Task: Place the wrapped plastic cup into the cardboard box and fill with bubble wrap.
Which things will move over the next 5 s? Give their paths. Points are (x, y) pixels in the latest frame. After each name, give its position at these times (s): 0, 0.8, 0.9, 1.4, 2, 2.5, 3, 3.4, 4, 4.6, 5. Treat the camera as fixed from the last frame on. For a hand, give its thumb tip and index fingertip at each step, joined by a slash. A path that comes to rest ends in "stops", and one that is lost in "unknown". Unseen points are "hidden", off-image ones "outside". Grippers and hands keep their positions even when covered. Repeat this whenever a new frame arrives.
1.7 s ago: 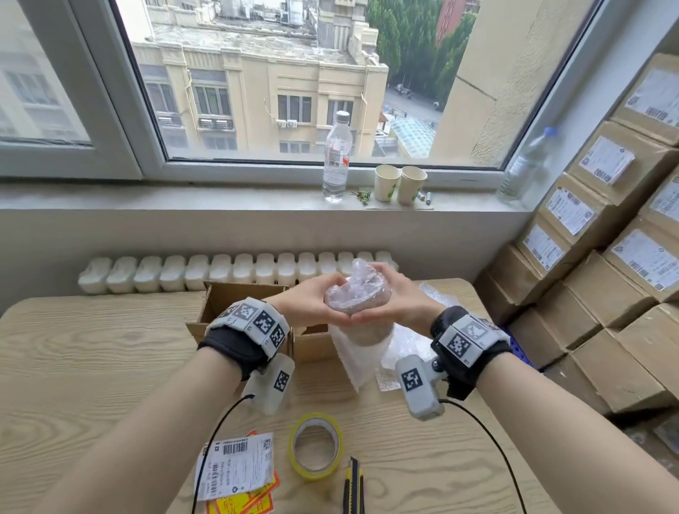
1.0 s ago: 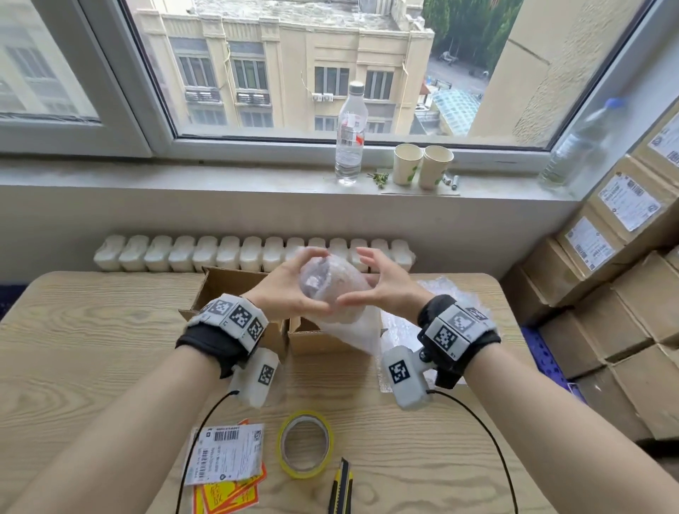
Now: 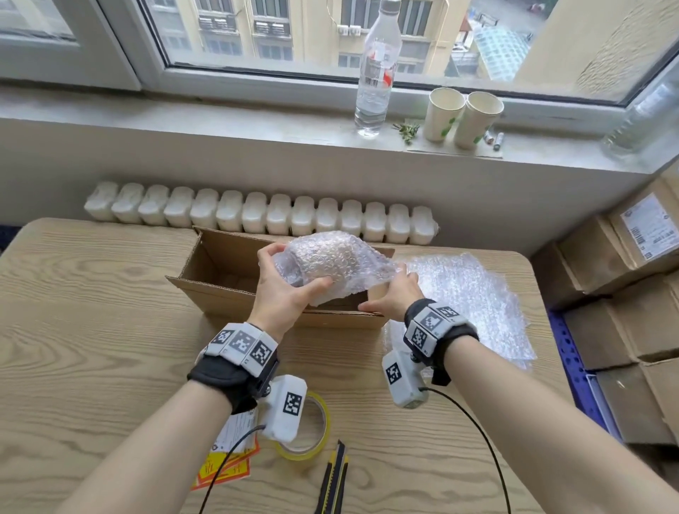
bubble-wrapped plastic cup: (332, 265) (357, 281) (359, 282) (363, 288) (365, 284) (355, 283) (356, 288) (352, 291) (351, 296) (346, 327) (334, 324)
open cardboard box: (337, 311) (349, 304) (349, 303) (351, 306) (350, 303) (346, 303) (343, 303) (343, 302) (341, 304) (337, 334) (332, 342)
left hand: (330, 280)/(288, 245) (365, 298)/(345, 251) (367, 295)/(349, 249) (366, 306)/(345, 263) (375, 301)/(351, 260) (343, 310)/(355, 270) (339, 305)/(355, 278) (334, 305)/(334, 268) (329, 301)/(339, 268) (325, 339)/(337, 296) (317, 356)/(298, 321)
right hand: (359, 306)/(396, 270) (405, 303)/(397, 288) (401, 307)/(396, 289) (411, 312)/(401, 298) (411, 311)/(400, 297) (409, 312)/(401, 298) (409, 314)/(402, 301) (408, 312)/(401, 299) (409, 315)/(401, 300) (396, 331)/(398, 323) (374, 342)/(357, 325)

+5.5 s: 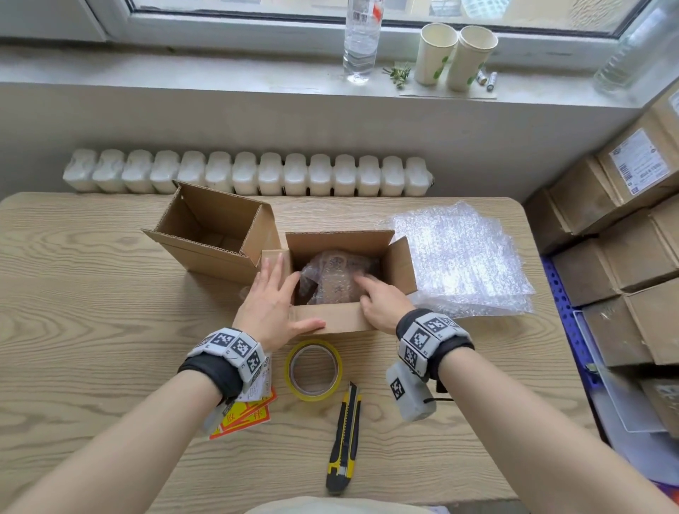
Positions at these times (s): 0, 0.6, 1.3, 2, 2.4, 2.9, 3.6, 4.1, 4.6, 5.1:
bubble wrap sheet: (459, 260) (459, 260) (459, 260) (470, 253) (507, 225) (409, 222) (363, 243) (344, 220) (335, 238) (336, 270)
left hand: (324, 321)/(299, 267) (333, 289)/(312, 273) (454, 294)/(455, 283) (473, 283)/(465, 273) (476, 232)/(481, 234) (362, 202)/(352, 183) (345, 260)/(333, 205) (308, 220)/(307, 211) (285, 250)/(287, 227) (291, 252)/(293, 243)
right hand: (364, 294)/(354, 272) (358, 292)/(357, 272) (490, 297)/(480, 281) (498, 272)/(496, 269) (528, 236)/(566, 207) (462, 246)/(478, 226) (411, 209)/(415, 204) (371, 234)/(424, 188) (361, 266)/(371, 255) (367, 234)/(363, 243)

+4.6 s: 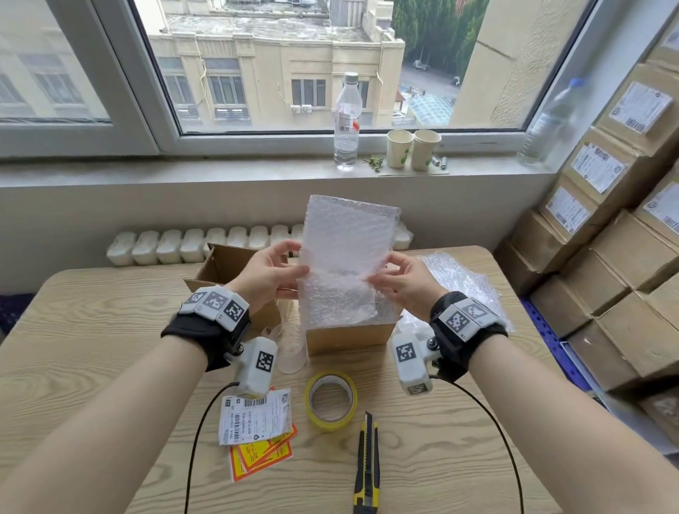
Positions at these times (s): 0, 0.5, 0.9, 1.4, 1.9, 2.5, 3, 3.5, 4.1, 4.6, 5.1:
open cardboard box: (348, 329) (348, 329) (348, 329) (345, 316) (347, 309) (349, 308) (347, 309) (339, 312) stops
bubble wrap sheet: (346, 260) (348, 287) (357, 285) (330, 293) (313, 302) (316, 311) (319, 305) (318, 308) (317, 313) stops
bubble wrap sheet: (456, 286) (456, 286) (456, 286) (456, 286) (456, 286) (456, 286) (456, 286) (456, 286) (456, 286) (456, 286) (478, 271)
left hand: (309, 272)/(310, 255) (313, 275)/(313, 270) (316, 293)/(315, 281) (318, 332)/(308, 295) (313, 338)/(301, 314) (323, 333)/(313, 304) (319, 323)/(312, 321) (327, 315)/(322, 317) (428, 281)/(424, 277) (424, 317)/(429, 302) (417, 320)/(424, 314)
right hand: (366, 281)/(372, 271) (368, 257)/(365, 268) (367, 282)/(386, 261) (345, 285)/(345, 277) (316, 309)/(313, 303) (323, 320)/(320, 318) (338, 322)/(319, 326) (357, 313)/(357, 320) (446, 287)/(445, 282) (487, 317)/(468, 303) (474, 312)/(462, 293)

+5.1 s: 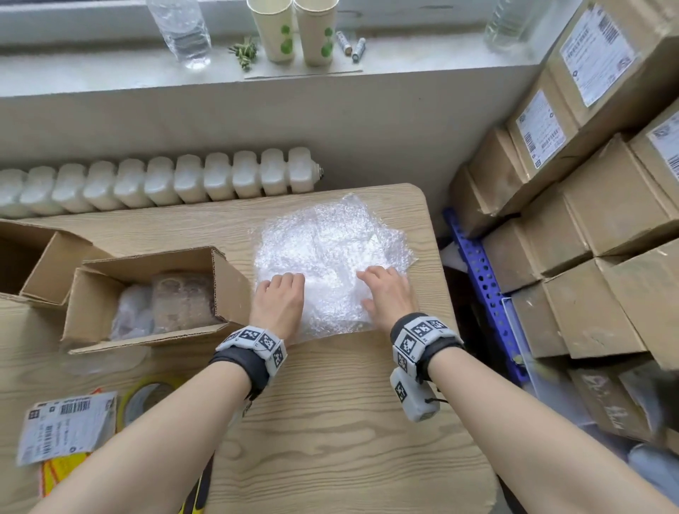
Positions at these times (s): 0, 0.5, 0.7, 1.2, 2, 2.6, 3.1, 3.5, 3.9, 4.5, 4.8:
open cardboard box: (157, 311) (157, 311) (157, 311) (157, 311) (157, 311) (157, 311) (151, 311) (141, 316) (131, 316) (147, 309) (151, 306)
bubble wrap sheet: (331, 265) (326, 280) (320, 287) (249, 282) (122, 345) (132, 301) (178, 290) (177, 297) (183, 296) (202, 295) (206, 288)
left hand: (279, 310)/(294, 299) (301, 251)/(303, 240) (303, 247)/(309, 233) (214, 257)/(221, 257) (104, 368)/(120, 273) (110, 289)/(112, 273) (163, 334)/(179, 327) (167, 340)/(169, 313) (167, 325)/(172, 274) (184, 305)/(184, 293) (202, 314)/(221, 286)
right hand: (365, 293)/(356, 266) (355, 253)/(356, 258) (332, 250)/(332, 255) (286, 281)/(269, 250) (109, 310)/(114, 295) (118, 314)/(147, 260) (179, 266)/(176, 244) (180, 279)/(175, 266) (193, 292)/(203, 286) (218, 313)/(214, 295) (218, 318)/(215, 310)

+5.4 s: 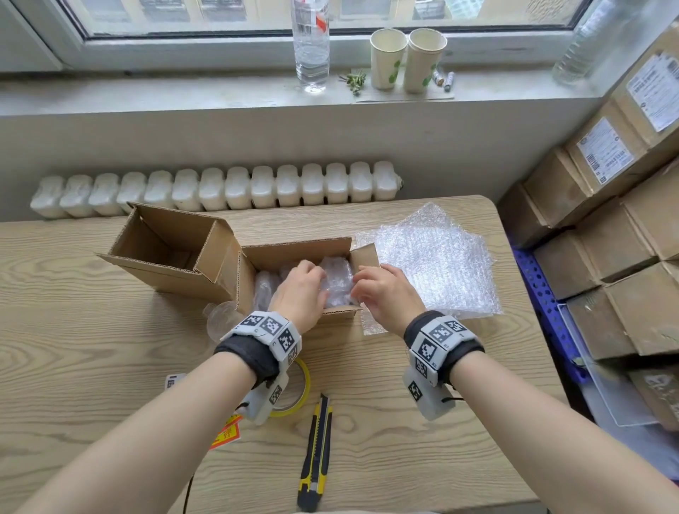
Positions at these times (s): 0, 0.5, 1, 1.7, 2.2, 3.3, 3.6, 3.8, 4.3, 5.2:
bubble wrap sheet: (435, 267) (435, 267) (435, 267) (435, 267) (442, 263) (463, 291) (466, 256) (436, 223) (325, 252) (272, 246)
left hand: (327, 284)/(326, 273) (347, 306)/(351, 291) (346, 294)/(341, 298) (422, 307)/(424, 293) (428, 306)/(424, 290) (436, 262)/(434, 266) (428, 219)/(431, 227) (387, 191)/(394, 199) (256, 213)/(242, 187) (214, 262)/(204, 257)
right hand: (361, 298)/(353, 299) (377, 308)/(360, 294) (373, 311)/(364, 287) (465, 317)/(466, 299) (480, 314)/(479, 307) (490, 290)/(510, 253) (494, 271)/(529, 241) (463, 262)/(483, 244) (399, 257)/(411, 239) (356, 249)/(348, 248)

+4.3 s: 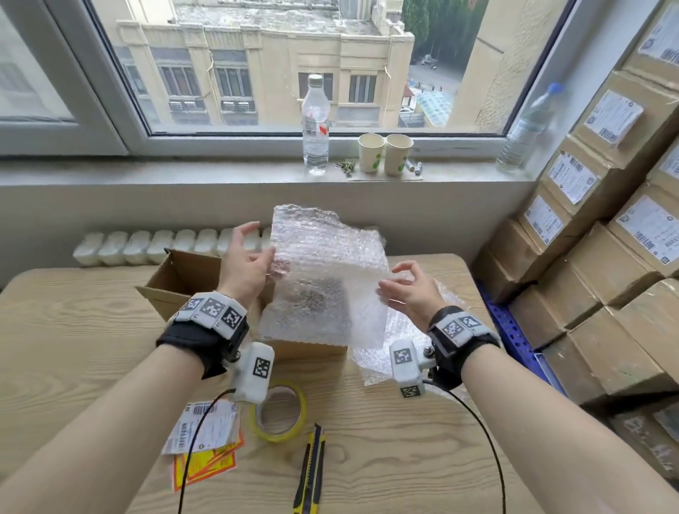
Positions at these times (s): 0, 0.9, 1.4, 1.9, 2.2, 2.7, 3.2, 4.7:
bubble wrap sheet: (324, 278) (287, 272) (297, 302) (304, 301) (309, 307) (303, 317) (303, 308) (305, 323)
left hand: (274, 248)/(266, 230) (237, 286)/(232, 280) (235, 339)/(246, 336) (270, 316)/(286, 309) (243, 346)/(250, 343) (252, 346)/(265, 347) (295, 335)/(300, 311) (269, 356)/(285, 319)
right hand: (380, 285)/(389, 273) (347, 279)/(341, 275) (355, 338)/(349, 336) (354, 323)/(353, 329) (353, 332)/(351, 332) (355, 337)/(337, 337) (322, 326)/(318, 303) (341, 334)/(321, 307)

